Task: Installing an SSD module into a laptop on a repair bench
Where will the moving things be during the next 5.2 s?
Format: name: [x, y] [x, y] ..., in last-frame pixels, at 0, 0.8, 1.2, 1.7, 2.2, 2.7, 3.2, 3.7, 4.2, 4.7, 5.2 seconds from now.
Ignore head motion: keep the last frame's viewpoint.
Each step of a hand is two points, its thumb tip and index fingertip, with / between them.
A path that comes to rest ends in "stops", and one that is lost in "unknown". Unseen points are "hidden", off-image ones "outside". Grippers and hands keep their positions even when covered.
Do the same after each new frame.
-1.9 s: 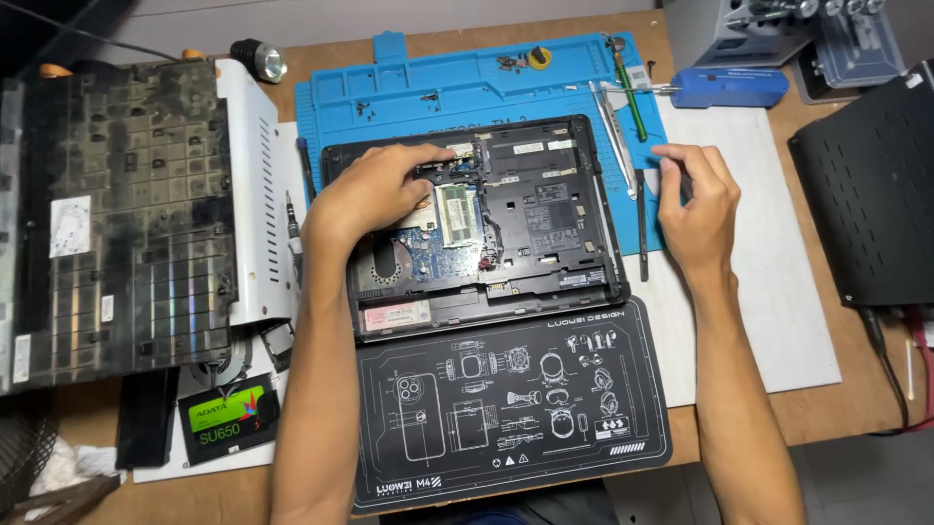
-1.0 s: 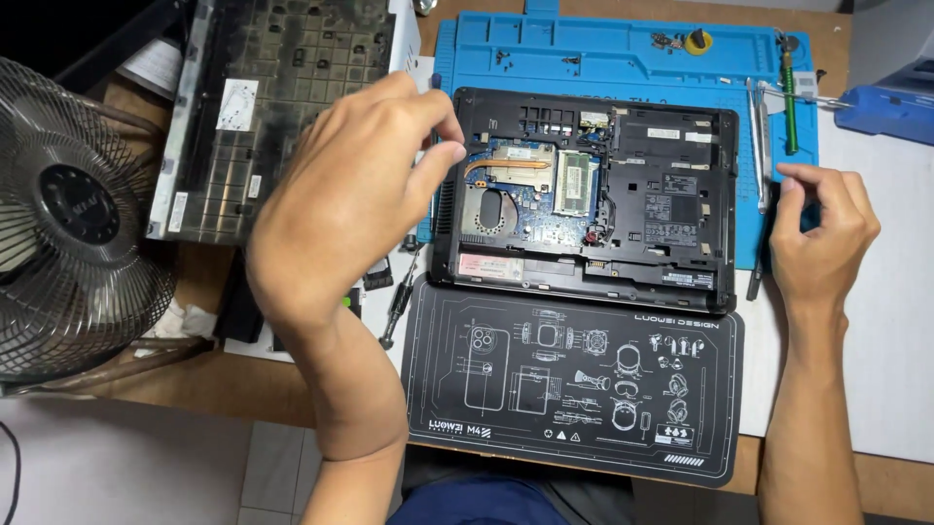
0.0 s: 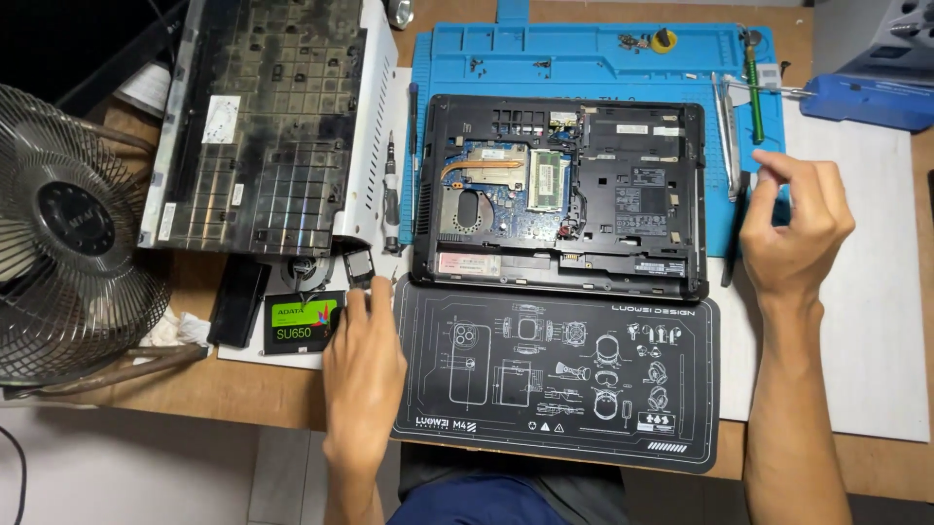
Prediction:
black and silver precision screwdriver: [368, 300] [661, 172] [726, 159] [665, 71] [640, 69] [648, 61] [648, 65] [652, 63] [657, 58] [661, 63] [659, 28]
left hand: [366, 341]/[383, 295] [682, 200]/[707, 134] [614, 33]/[617, 19] [560, 90]/[571, 83] [561, 100]/[575, 87] [567, 83]/[560, 71] [577, 71]/[571, 75] [580, 70]/[575, 74] [581, 60]/[582, 70] [588, 53]/[587, 71] [598, 56]/[593, 38]
right hand: [777, 172]/[757, 155] [670, 210]/[673, 206] [727, 171]/[724, 155] [666, 80]/[669, 61] [638, 78]/[640, 69] [653, 69]/[648, 60] [645, 74]/[640, 60] [650, 72]/[643, 58] [657, 64]/[652, 52] [659, 61]/[656, 68] [651, 38]/[663, 13]

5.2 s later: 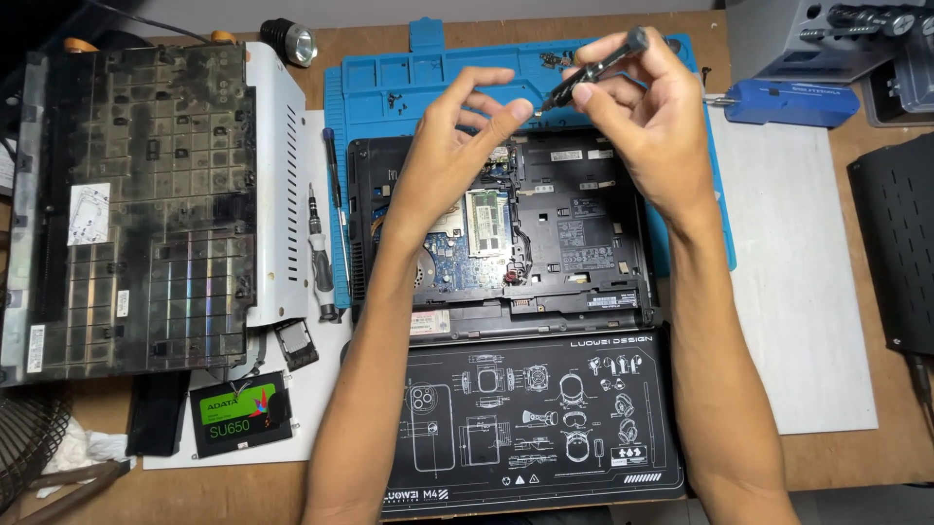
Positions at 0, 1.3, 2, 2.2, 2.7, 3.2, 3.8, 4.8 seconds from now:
black and silver precision screwdriver: [584, 79] [530, 125] [516, 134] [525, 135] [527, 134] [520, 135] [573, 94] [559, 106]
left hand: [524, 109]/[516, 81] [493, 158]/[480, 128] [496, 158]/[479, 129] [494, 160]/[482, 129] [490, 158]/[481, 128] [496, 159]/[480, 129] [496, 160]/[480, 131] [486, 150]/[482, 125]
right hand: [576, 87]/[586, 60] [502, 143]/[526, 108] [508, 143]/[501, 112] [508, 151]/[513, 110] [494, 147]/[517, 116] [508, 148]/[506, 121] [582, 87]/[585, 91] [571, 116]/[577, 111]

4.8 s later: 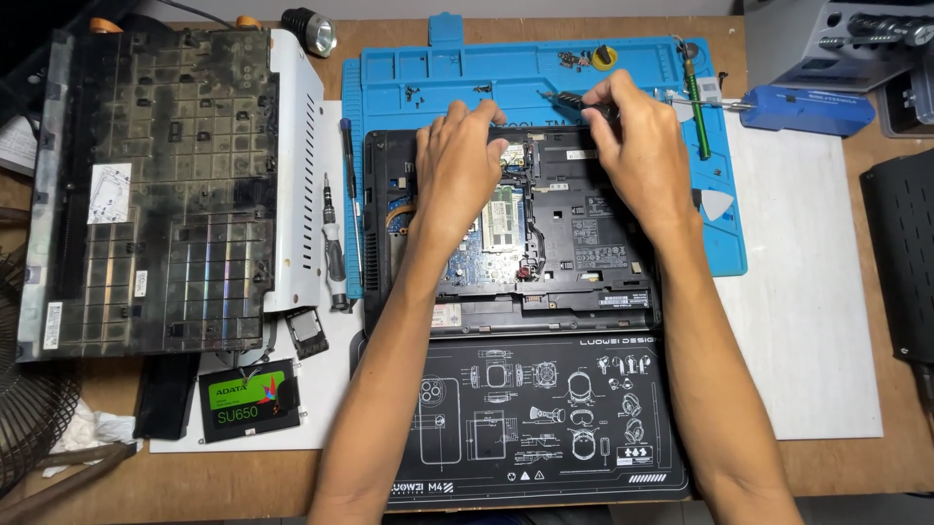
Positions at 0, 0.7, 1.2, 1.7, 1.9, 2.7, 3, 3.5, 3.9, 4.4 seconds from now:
black and silver precision screwdriver: [578, 102] [583, 92] [596, 94] [587, 79] [577, 83] [514, 125] [508, 127] stops
left hand: [502, 145]/[499, 120] [504, 98]/[507, 107] [526, 110]/[518, 118] [533, 121]/[522, 125] [535, 108]/[522, 96] [484, 61]/[518, 86] [494, 62]/[524, 83] [498, 69]/[527, 90] stops
right hand: [589, 113]/[596, 107] [604, 82]/[607, 83] [618, 78]/[621, 85] [597, 64]/[608, 60] [577, 76]/[587, 64] [509, 128]/[515, 119] [503, 131]/[505, 120] [505, 126]/[522, 116] stops

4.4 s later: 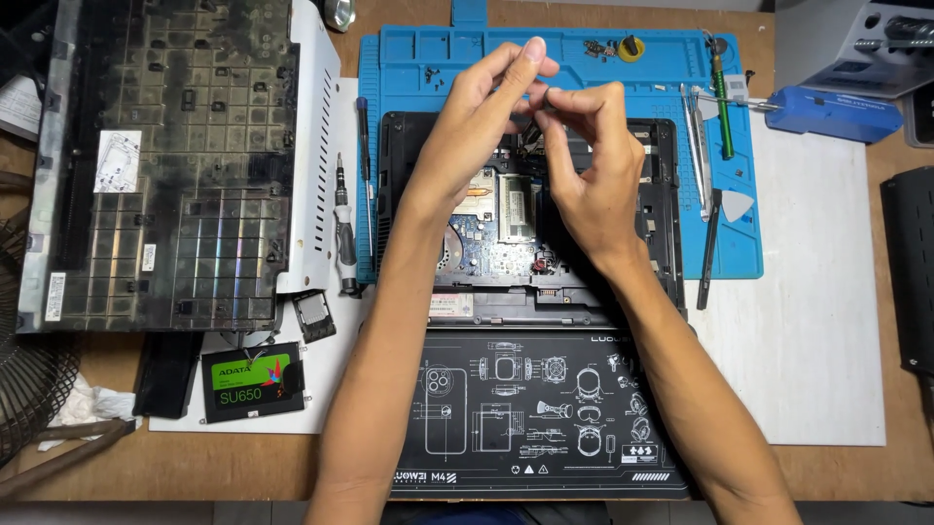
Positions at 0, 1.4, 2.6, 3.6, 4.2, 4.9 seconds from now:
black and silver precision screwdriver: [534, 120] [535, 124] [790, 197] hidden [796, 198] [796, 198]
left hand: [535, 51]/[563, 78] [530, 47]/[559, 72] [519, 150]/[528, 156] [517, 157]/[530, 158] [517, 158]/[532, 168] [527, 155]/[530, 166]
right hand: [543, 115]/[557, 105] [540, 118]/[554, 114] [780, 166]/[794, 154] [675, 133]/[668, 111] [587, 167]/[554, 149] [579, 174]/[540, 149]

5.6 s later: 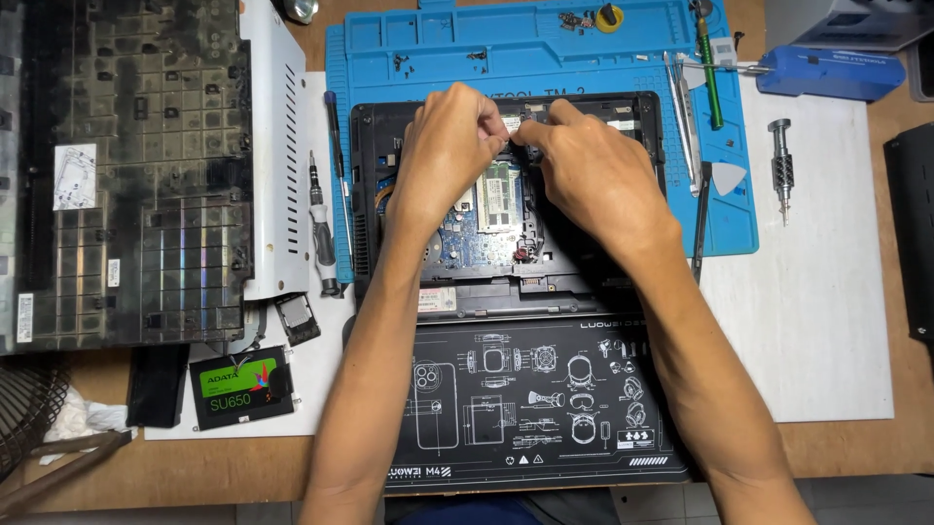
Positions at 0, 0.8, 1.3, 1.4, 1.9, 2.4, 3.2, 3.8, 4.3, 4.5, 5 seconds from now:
left hand: [494, 144]/[501, 161] [498, 145]/[509, 157] [499, 142]/[509, 155] [505, 142]/[509, 150] [507, 144]/[511, 149] [509, 143]/[510, 150] [501, 145]/[503, 163] [497, 148]/[506, 157] [503, 147]/[509, 152] [495, 146]/[510, 150] [493, 144]/[497, 133]

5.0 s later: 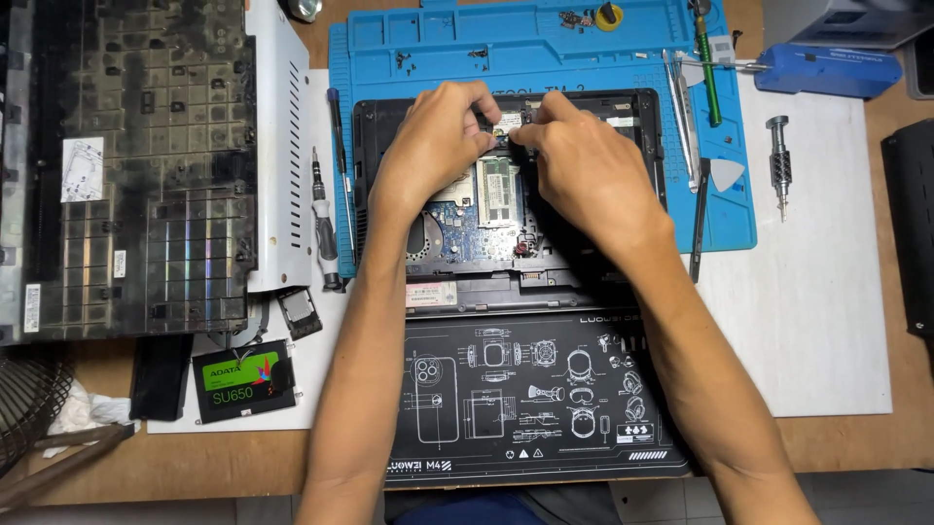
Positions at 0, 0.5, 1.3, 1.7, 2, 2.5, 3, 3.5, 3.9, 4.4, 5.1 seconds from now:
left hand: [493, 139]/[497, 128] [489, 133]/[497, 143] [484, 140]/[492, 147] [491, 145]/[496, 147] [491, 139]/[494, 149] [484, 139]/[477, 149] [482, 137]/[487, 149] [480, 141]/[480, 152] [492, 134]/[495, 147] [491, 129]/[500, 142] [511, 137]/[509, 146]
right hand: [551, 145]/[517, 133] [537, 128]/[521, 117] [550, 125]/[538, 114] [551, 125]/[540, 111] [549, 127]/[534, 118] [543, 134]/[533, 132] [544, 134]/[534, 132] [543, 134]/[536, 132] [528, 126]/[534, 127] [523, 122]/[535, 125] [541, 128]/[530, 126]

